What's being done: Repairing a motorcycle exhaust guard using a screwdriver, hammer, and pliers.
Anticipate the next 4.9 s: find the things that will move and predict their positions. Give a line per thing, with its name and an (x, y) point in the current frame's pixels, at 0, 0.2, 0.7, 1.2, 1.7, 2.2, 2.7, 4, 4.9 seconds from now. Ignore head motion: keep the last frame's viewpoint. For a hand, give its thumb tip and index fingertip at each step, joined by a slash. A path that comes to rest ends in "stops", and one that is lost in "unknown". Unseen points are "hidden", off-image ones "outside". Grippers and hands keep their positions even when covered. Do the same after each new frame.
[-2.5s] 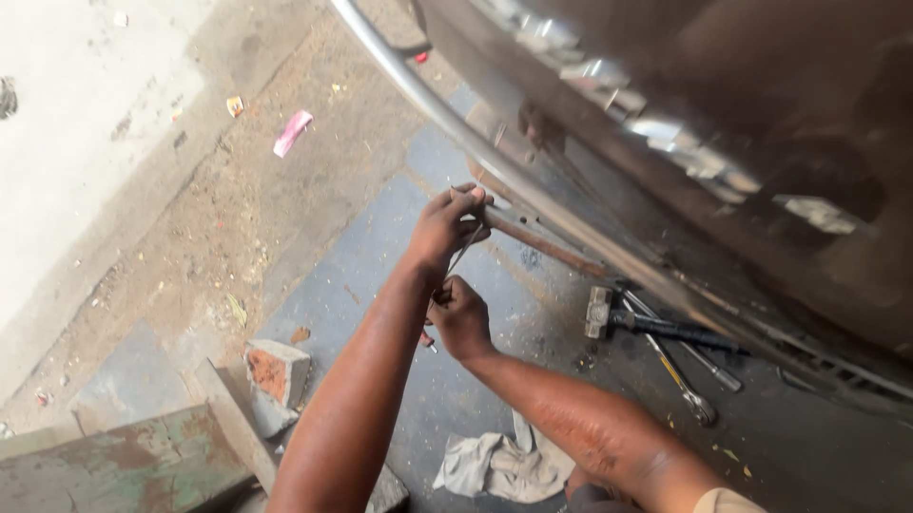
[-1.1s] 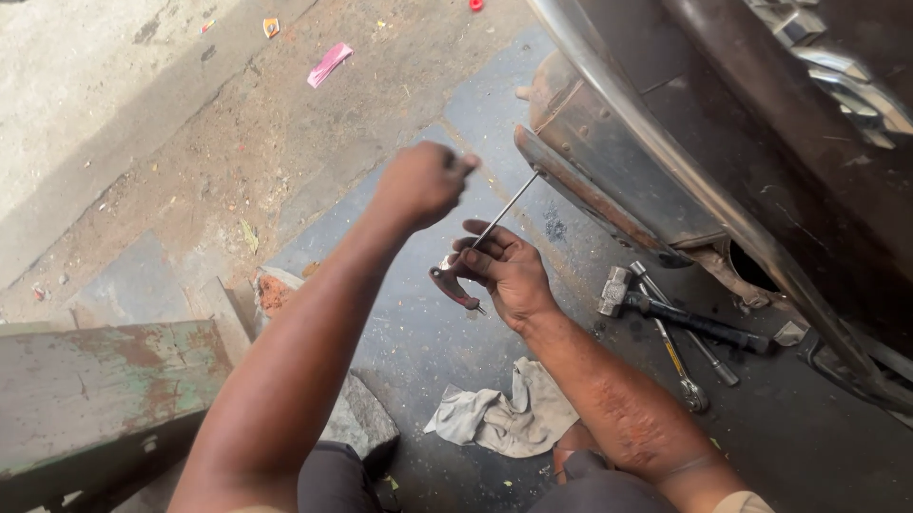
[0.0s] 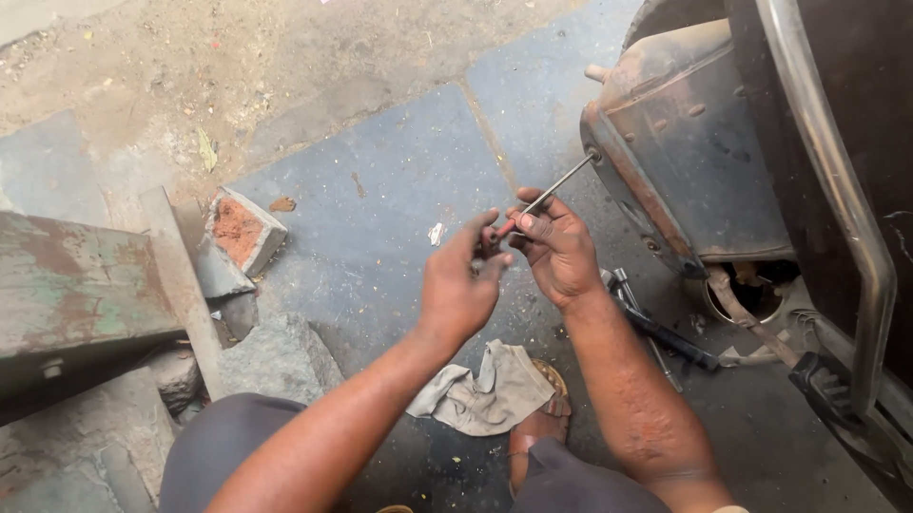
red T-handle hex key: (525, 212) (535, 203) (525, 204) (522, 193) (507, 180) (513, 179) (505, 189) (544, 209) (518, 203)
left hand: (486, 252)/(491, 207) (474, 243)/(475, 204) (508, 242)/(496, 219) (489, 230)/(508, 203) (492, 215)/(500, 170) (488, 202)/(482, 196) (492, 228)/(472, 215) (524, 246)/(523, 216) (492, 200)/(498, 225)
right hand: (528, 217)/(522, 194) (529, 212)/(526, 188) (529, 213)/(529, 184) (615, 212)/(610, 207) (646, 196)/(625, 196) (563, 277)/(554, 277) (566, 263)/(555, 264) (572, 235)/(560, 226) (542, 188)/(538, 186)

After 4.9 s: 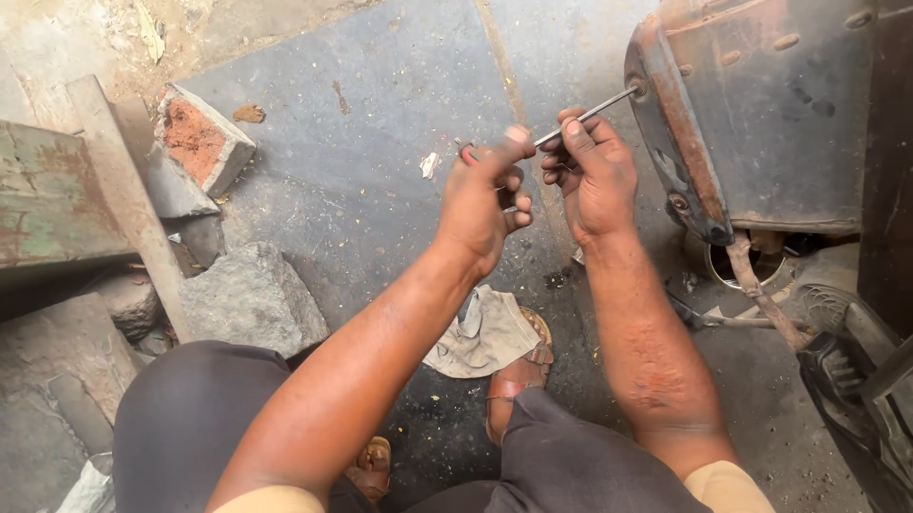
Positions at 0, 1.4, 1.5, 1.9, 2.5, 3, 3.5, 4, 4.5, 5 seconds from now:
red T-handle hex key: (544, 140) (494, 178) (491, 176) (566, 218) (675, 297) (692, 297) (707, 295) (723, 263) (642, 277) (623, 188)
left hand: (519, 135)/(517, 165) (498, 170)/(474, 159) (487, 164)/(466, 154) (544, 176)/(546, 161) (650, 237)/(652, 246) (656, 235)/(661, 249) (662, 238)/(666, 258) (660, 238)/(670, 260) (661, 267)/(666, 225) (665, 256)/(713, 240)
right hand: (573, 124)/(565, 120) (515, 192)/(505, 169) (506, 195)/(497, 164) (573, 246)/(574, 204) (708, 357)/(715, 335) (742, 346)/(739, 329) (777, 337)/(779, 326) (801, 269)/(793, 260) (627, 316)/(630, 300) (659, 270)/(635, 266)

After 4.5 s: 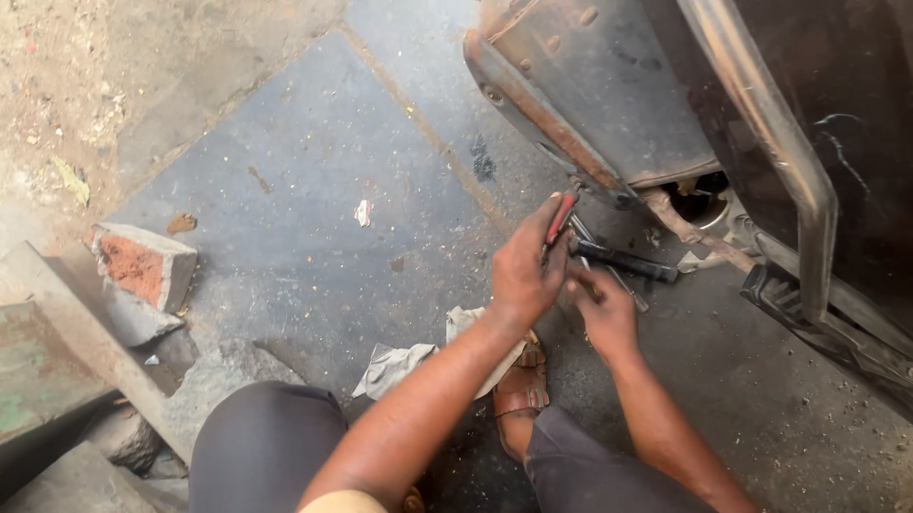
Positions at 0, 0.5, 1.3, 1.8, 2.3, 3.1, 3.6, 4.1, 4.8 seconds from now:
red T-handle hex key: (565, 245) (501, 173) (617, 268) (560, 237) (512, 160) (604, 238) (591, 247) (680, 261) (633, 256)
left hand: (565, 233)/(550, 193) (556, 223)/(590, 193) (589, 269)/(607, 249) (581, 246)/(545, 200) (530, 198)/(566, 175) (639, 294)/(665, 264) (554, 211)/(549, 188) (673, 293)/(691, 273) (493, 271)/(489, 260)
right hand: (575, 284)/(576, 267) (570, 234)/(554, 237) (719, 280)/(683, 269) (552, 283)/(557, 251) (594, 215)/(578, 204) (732, 289)/(711, 270) (621, 278)/(617, 261) (510, 249)/(505, 235) (605, 277)/(621, 259)

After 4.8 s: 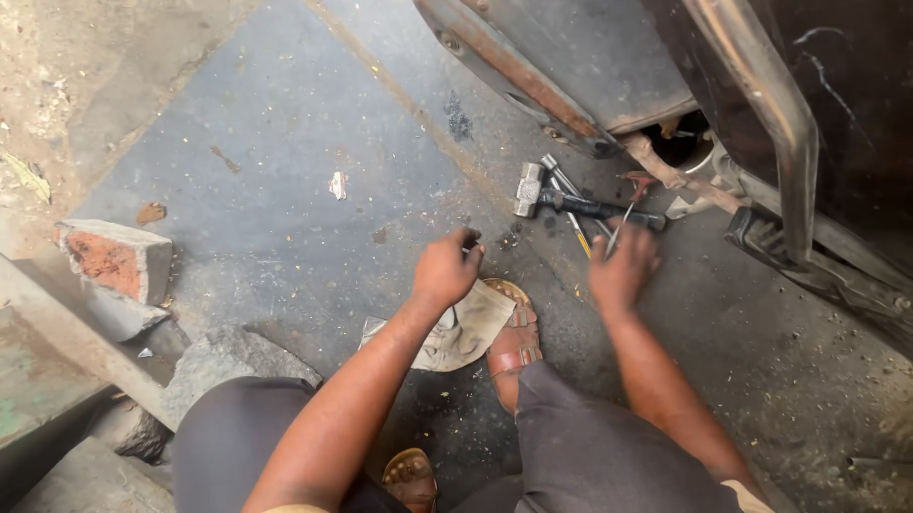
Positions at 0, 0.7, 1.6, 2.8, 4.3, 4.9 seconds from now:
red T-handle hex key: (626, 217) (600, 173) (508, 219) (527, 225) (554, 213) (542, 243)
left hand: (478, 247)/(474, 236) (494, 261)/(487, 254) (451, 183)/(448, 186) (424, 212)/(480, 194) (528, 283)/(539, 217) (527, 308)/(513, 275)
right hand: (598, 240)/(614, 221) (606, 200)/(612, 186) (506, 235)/(510, 218) (521, 254)/(517, 220) (587, 225)/(578, 216) (557, 225)/(541, 226)

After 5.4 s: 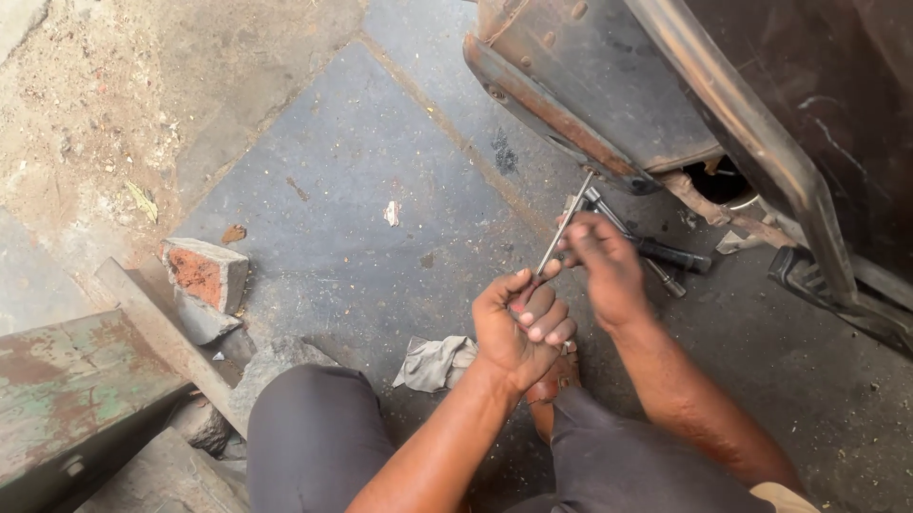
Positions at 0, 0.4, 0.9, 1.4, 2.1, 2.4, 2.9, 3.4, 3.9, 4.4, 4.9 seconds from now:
red T-handle hex key: (549, 254) (550, 252) (542, 231) (552, 238) (534, 241) (540, 239) (547, 231) (530, 250) (595, 218) (597, 218) (580, 210)
left hand: (520, 270)/(550, 270) (539, 278)/(558, 270) (552, 266)/(556, 234) (552, 273)/(554, 238) (529, 278)/(526, 245) (533, 278)/(530, 240) (530, 282)/(532, 222) (487, 291)/(443, 219) (550, 191)/(567, 200) (543, 188)/(558, 210) (532, 169)/(562, 191)
right hand: (573, 231)/(561, 227) (612, 216)/(586, 217) (618, 210)/(595, 211) (630, 195)/(596, 199) (625, 191)/(595, 197) (627, 185)/(598, 192) (555, 233)/(543, 198) (520, 263)/(516, 235) (580, 230)/(588, 194) (582, 228)/(586, 193) (562, 222)/(556, 189)

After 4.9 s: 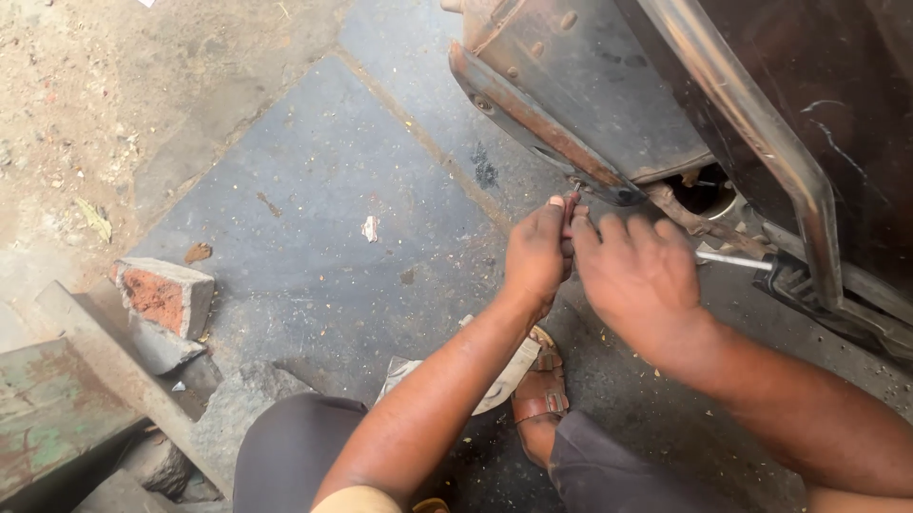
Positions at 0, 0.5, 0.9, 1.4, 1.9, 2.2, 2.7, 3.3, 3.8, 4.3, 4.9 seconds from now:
red T-handle hex key: (606, 239) (609, 260) (609, 264) (598, 266) (591, 261) (590, 261) (590, 255) (524, 188) (526, 187) (518, 187) (512, 189)
left hand: (552, 199)/(580, 220) (567, 209)/(579, 210) (566, 210)/(578, 212) (573, 213)/(579, 216) (580, 219)/(577, 217) (586, 221)/(577, 221) (584, 219)/(574, 220) (465, 124)/(483, 120) (465, 119)/(484, 128) (469, 123)/(483, 128) (479, 123)/(483, 127)
right hand: (594, 252)/(587, 220) (586, 256)/(586, 241) (583, 258)/(585, 241) (587, 259)/(587, 243) (585, 252)/(580, 253) (591, 246)/(580, 256) (588, 245)/(584, 240) (553, 214)/(546, 185) (559, 207)/(554, 183) (541, 204)/(532, 188) (537, 206)/(527, 188)

